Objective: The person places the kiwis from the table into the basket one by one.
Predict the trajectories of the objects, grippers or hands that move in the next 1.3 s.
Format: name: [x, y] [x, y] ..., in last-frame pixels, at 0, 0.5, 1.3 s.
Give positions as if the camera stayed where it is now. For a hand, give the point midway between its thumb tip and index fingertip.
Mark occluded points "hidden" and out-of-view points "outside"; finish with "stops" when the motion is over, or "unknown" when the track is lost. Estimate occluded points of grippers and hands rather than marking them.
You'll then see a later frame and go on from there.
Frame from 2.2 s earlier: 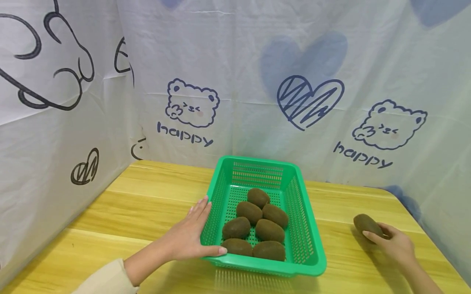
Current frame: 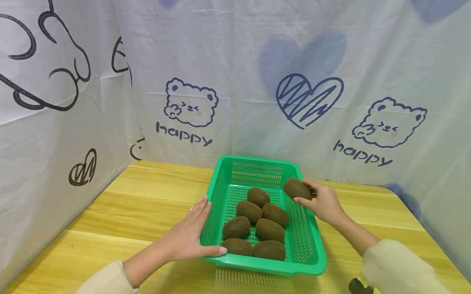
brown kiwi: [297, 190] [288, 193] [278, 195]
right hand: [294, 187] [284, 190] [290, 191]

